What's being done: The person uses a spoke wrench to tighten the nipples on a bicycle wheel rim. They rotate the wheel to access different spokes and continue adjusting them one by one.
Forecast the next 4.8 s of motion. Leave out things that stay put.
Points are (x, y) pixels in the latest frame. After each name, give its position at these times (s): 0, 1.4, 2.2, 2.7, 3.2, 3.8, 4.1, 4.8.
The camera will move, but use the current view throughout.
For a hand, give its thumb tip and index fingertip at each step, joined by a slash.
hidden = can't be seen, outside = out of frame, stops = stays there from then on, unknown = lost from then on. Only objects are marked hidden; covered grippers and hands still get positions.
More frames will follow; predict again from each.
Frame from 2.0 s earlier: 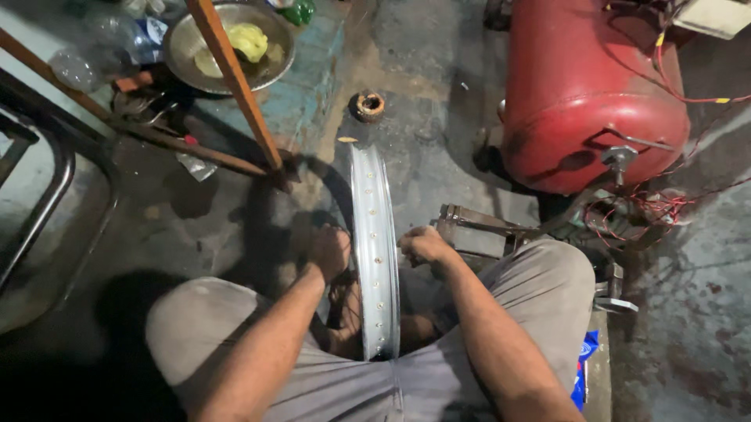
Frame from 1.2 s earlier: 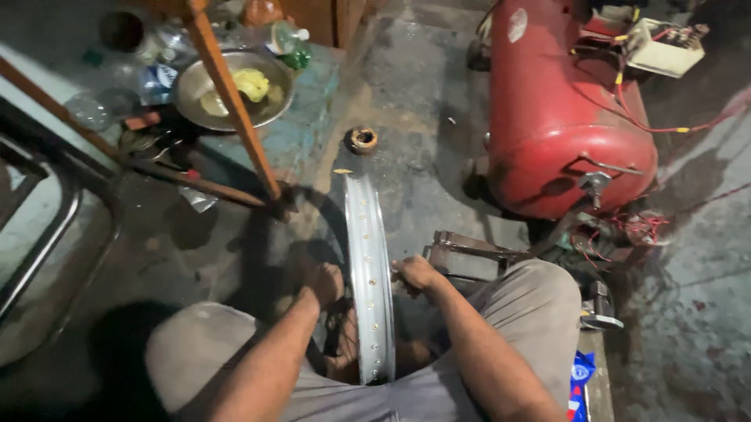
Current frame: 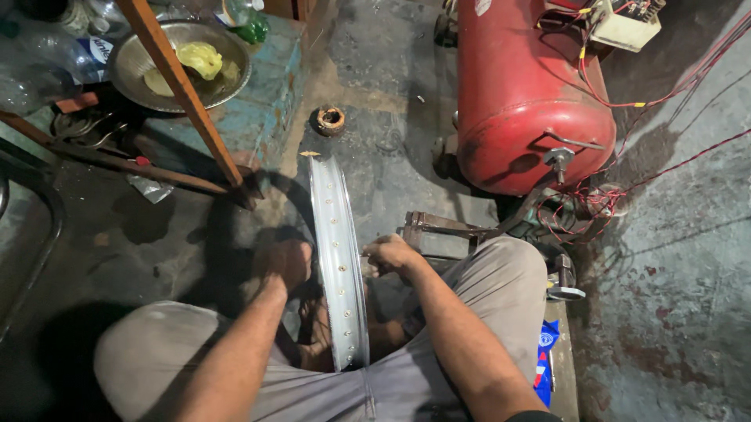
left hand: (303, 260)/(303, 263) (303, 260)/(305, 263) (306, 251)/(308, 255) (301, 263)/(303, 263) (302, 257)/(300, 265) (276, 229)/(295, 257) (300, 255)/(302, 266) (301, 268)/(296, 258)

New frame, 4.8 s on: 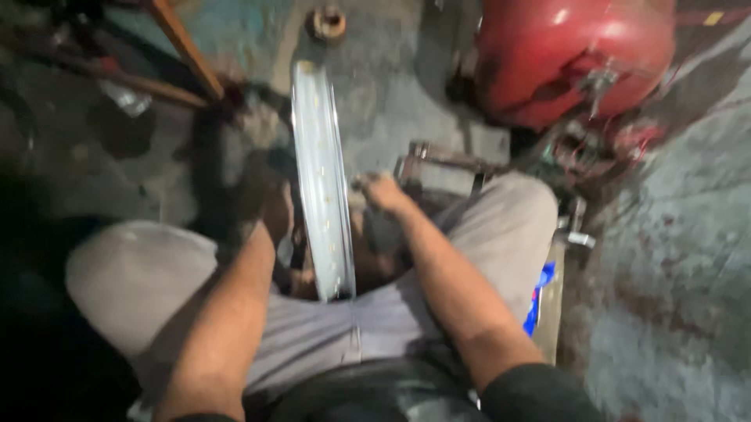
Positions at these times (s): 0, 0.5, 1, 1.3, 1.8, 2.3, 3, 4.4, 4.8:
left hand: (292, 194)/(288, 183) (287, 184)/(293, 190) (286, 184)/(291, 191) (285, 188)/(285, 185) (285, 211)/(287, 197) (290, 204)/(290, 196) (294, 209)/(290, 199) (289, 209)/(289, 201) (295, 205)/(294, 197)

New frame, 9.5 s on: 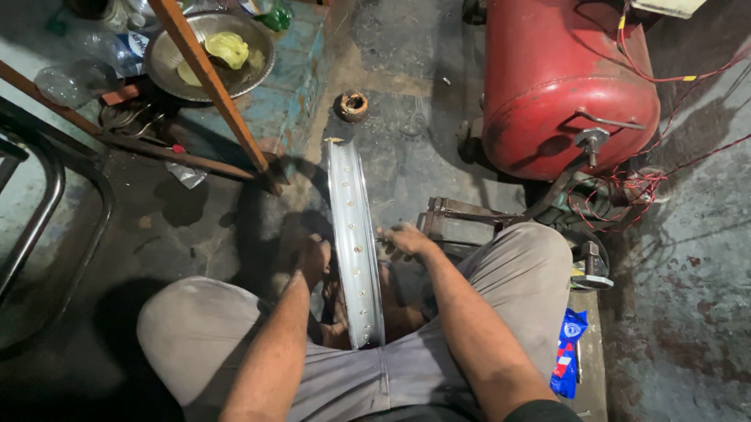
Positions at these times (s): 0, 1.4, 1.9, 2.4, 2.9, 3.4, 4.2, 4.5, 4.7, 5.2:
left hand: (323, 263)/(323, 262) (324, 259)/(324, 258) (328, 252)/(327, 257) (325, 258)/(325, 257) (331, 257)/(329, 253) (328, 252)/(327, 248) (326, 248)/(325, 243) stops

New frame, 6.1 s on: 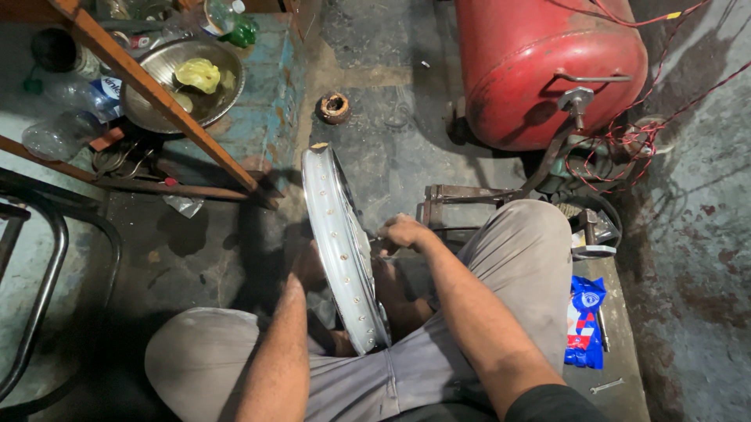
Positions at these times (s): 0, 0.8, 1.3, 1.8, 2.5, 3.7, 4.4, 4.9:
right hand: (380, 232)/(382, 233) (383, 236)/(382, 238) (381, 234)/(384, 236) (380, 234)/(383, 232) (378, 248)/(380, 245) (377, 234)/(378, 235) stops

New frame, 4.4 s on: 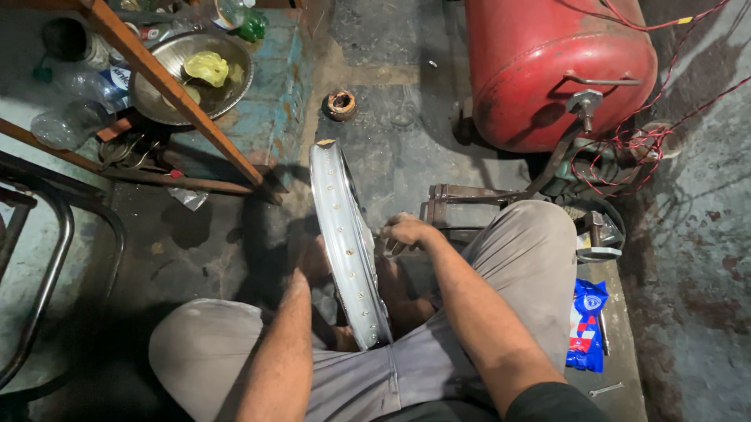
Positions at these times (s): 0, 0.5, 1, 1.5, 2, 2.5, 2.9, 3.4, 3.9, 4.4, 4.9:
left hand: (338, 248)/(341, 235) (339, 253)/(341, 239) (338, 254)/(341, 241) (339, 255)/(340, 244) (342, 253)/(343, 244) (342, 250)/(344, 240) (338, 248)/(338, 238) (336, 261)/(336, 251) (338, 265)/(337, 253) (325, 245)/(327, 241) (324, 243)/(326, 240)
right hand: (381, 232)/(383, 236) (378, 231)/(381, 237) (379, 232)/(380, 235) (381, 234)/(382, 239) (381, 231)/(383, 236) (380, 231)/(385, 239) (383, 237)/(389, 235) (389, 241)/(388, 231) (388, 250)/(393, 242) (384, 230)/(389, 229) (382, 229)/(386, 235)

